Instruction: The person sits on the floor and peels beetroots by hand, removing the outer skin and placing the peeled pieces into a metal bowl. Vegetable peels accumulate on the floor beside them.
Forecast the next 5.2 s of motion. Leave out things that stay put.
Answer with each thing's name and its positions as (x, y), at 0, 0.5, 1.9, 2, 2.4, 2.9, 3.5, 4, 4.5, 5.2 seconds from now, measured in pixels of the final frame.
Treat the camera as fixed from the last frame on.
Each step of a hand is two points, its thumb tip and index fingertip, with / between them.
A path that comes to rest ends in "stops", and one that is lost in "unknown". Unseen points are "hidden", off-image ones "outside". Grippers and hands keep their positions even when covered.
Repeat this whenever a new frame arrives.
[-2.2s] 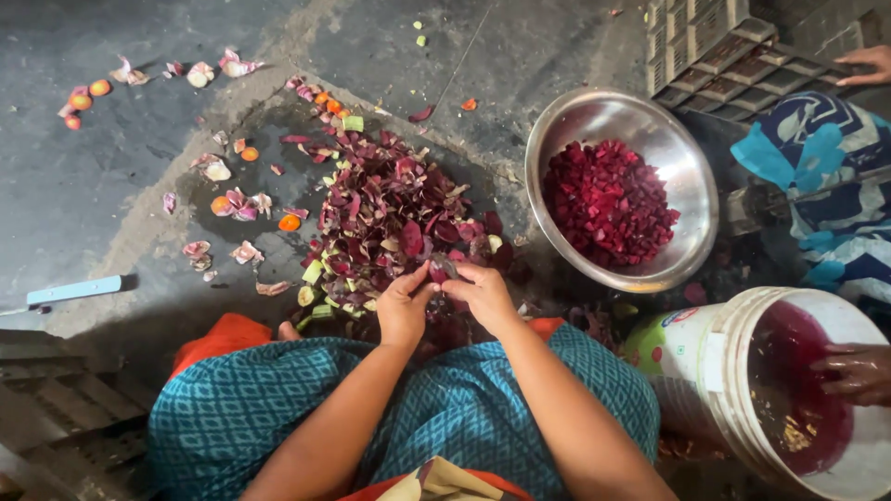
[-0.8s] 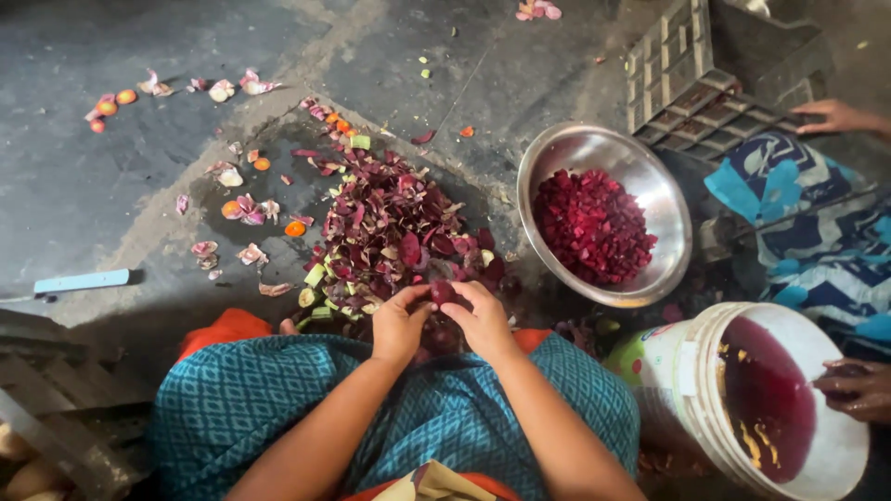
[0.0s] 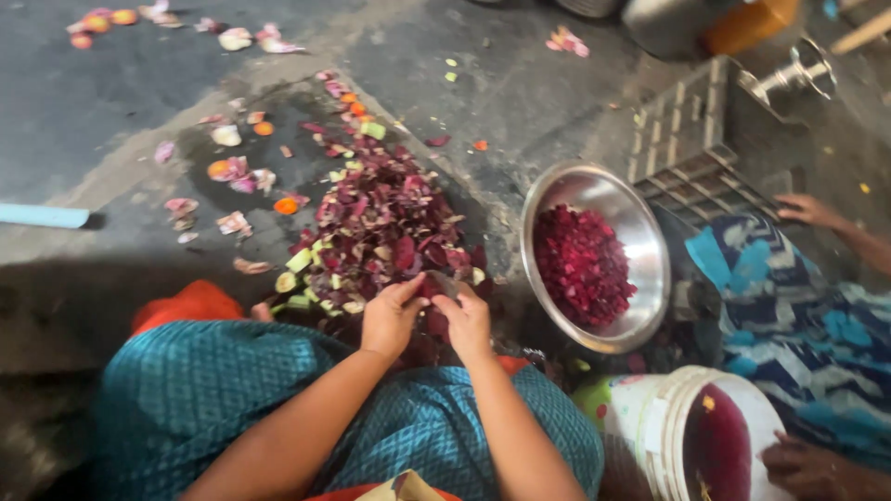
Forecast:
peeled beetroot piece: (430, 288) (415, 291) (429, 318) (426, 314) (420, 305) (406, 296) (424, 303) (405, 295) (431, 304) (412, 292)
left hand: (425, 301)/(422, 274) (416, 294)/(410, 281) (416, 322)/(419, 310) (417, 317)/(419, 305) (416, 300)/(417, 291) (400, 297)/(401, 290) (417, 301)/(417, 292) (400, 293)/(396, 289) (418, 301)/(418, 293) (400, 293)/(401, 285)
right hand: (435, 298)/(433, 283) (431, 293)/(426, 275) (431, 336)/(436, 303) (428, 331)/(435, 303) (425, 316)/(430, 297) (415, 302)/(423, 288) (423, 318)/(429, 294) (414, 303)/(424, 284) (425, 318)/(430, 294) (413, 307)/(421, 287)

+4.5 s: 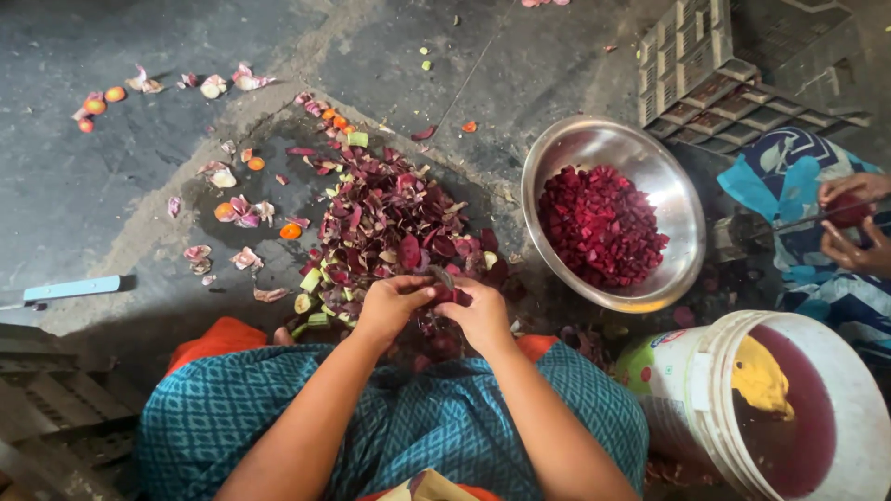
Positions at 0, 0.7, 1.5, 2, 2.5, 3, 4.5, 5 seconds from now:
peeled beetroot piece: (443, 294) (427, 285) (428, 294) (428, 294) (422, 293) (422, 293) (432, 294) (414, 289)
left hand: (430, 293)/(431, 286) (417, 289)/(418, 281) (418, 298)/(417, 289) (413, 294)/(416, 284) (415, 293)/(415, 284) (416, 292)/(415, 283) (422, 296)/(421, 290) (406, 290)/(406, 285)
right hand: (436, 309)/(438, 284) (427, 300)/(432, 279) (427, 299)/(432, 282) (421, 309)/(421, 289) (421, 303)/(425, 283) (422, 306)/(426, 284) (426, 309)/(432, 287) (418, 298)/(423, 280)

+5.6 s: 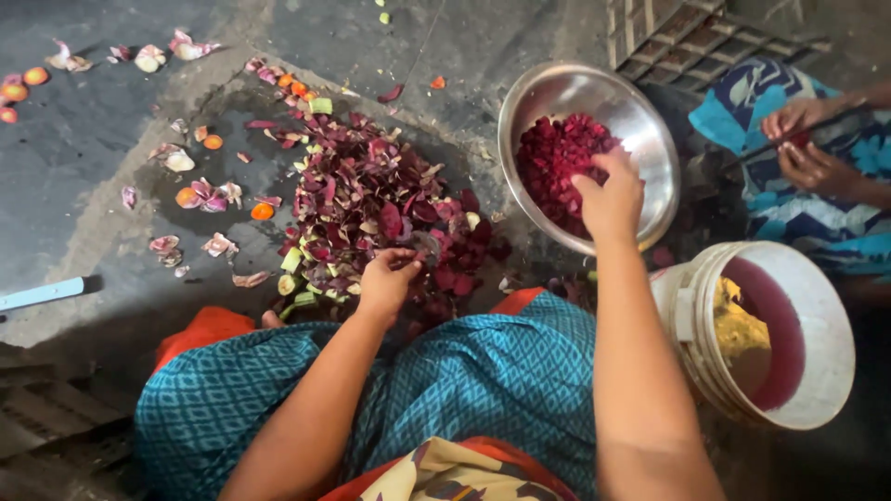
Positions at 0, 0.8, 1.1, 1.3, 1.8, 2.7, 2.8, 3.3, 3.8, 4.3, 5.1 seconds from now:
peeled beetroot piece: hidden hidden hidden hidden hidden hidden hidden (436, 278) (432, 273) (431, 265) (428, 261)
left hand: (418, 263)/(416, 254) (415, 263)/(411, 258) (404, 267)/(402, 263) (414, 269)/(411, 258) (415, 259)/(412, 257) (444, 323)/(411, 301) (444, 325)/(415, 296) (436, 302)/(417, 268) (434, 295)/(425, 267) (428, 288)/(414, 259) (423, 276)/(414, 254)
right hand: (578, 176)/(595, 156) (424, 267)/(424, 253) (419, 269)/(421, 249) (423, 271)/(425, 251) (423, 261)/(428, 248) (566, 210)/(573, 192) (532, 236)/(536, 220) (454, 300)/(442, 267) (441, 289)/(439, 260) (443, 286)/(442, 252) (439, 275)/(436, 248)

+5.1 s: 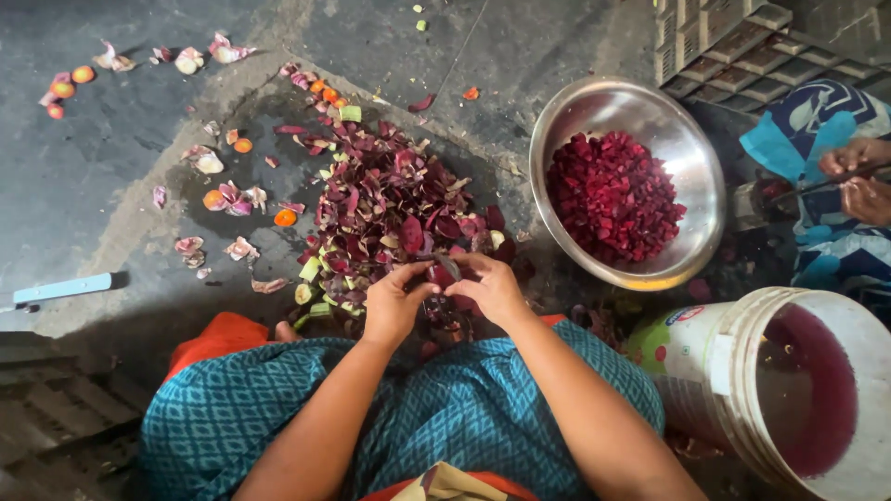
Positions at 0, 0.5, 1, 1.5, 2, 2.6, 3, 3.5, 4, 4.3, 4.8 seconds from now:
peeled beetroot piece: (440, 276) (436, 271) (432, 264) (440, 224) (425, 270) (442, 280) (435, 272) (427, 262) (437, 274) (443, 275) (432, 274)
left hand: (434, 290)/(427, 267) (429, 272)/(425, 261) (425, 271)/(422, 257) (425, 242)/(422, 224) (427, 282)/(422, 260) (435, 293)/(430, 272) (431, 280)/(423, 268) (426, 268)/(423, 259) (432, 284)/(427, 268) (440, 288)/(434, 269) (430, 278)/(428, 268)
right hand: (450, 291)/(450, 262) (448, 267)/(441, 251) (451, 271)/(442, 250) (466, 233)/(467, 212) (451, 329)/(445, 307) (455, 294)/(455, 278) (447, 280)/(441, 273) (448, 262)/(442, 257) (447, 285)/(443, 273) (451, 290)/(450, 269) (447, 280)/(441, 267)

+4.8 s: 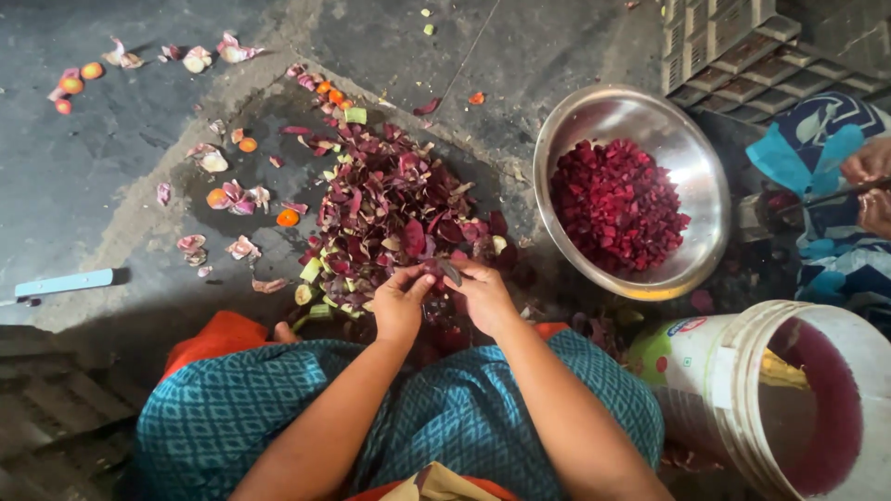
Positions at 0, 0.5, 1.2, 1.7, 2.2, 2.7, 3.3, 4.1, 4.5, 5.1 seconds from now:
left hand: (430, 276)/(429, 267) (425, 275)/(420, 271) (437, 286)/(431, 274) (421, 275)/(418, 270) (435, 296)/(432, 285) (436, 292)/(430, 273) (421, 273)/(422, 271) stops
right hand: (448, 279)/(441, 266) (441, 278)/(437, 276) (451, 283)/(446, 263) (439, 273)/(433, 260) (443, 302)/(441, 286) (450, 295)/(454, 276) (436, 284)/(442, 269) (438, 292)/(440, 274) (436, 289)/(439, 269) (438, 284)/(443, 269)

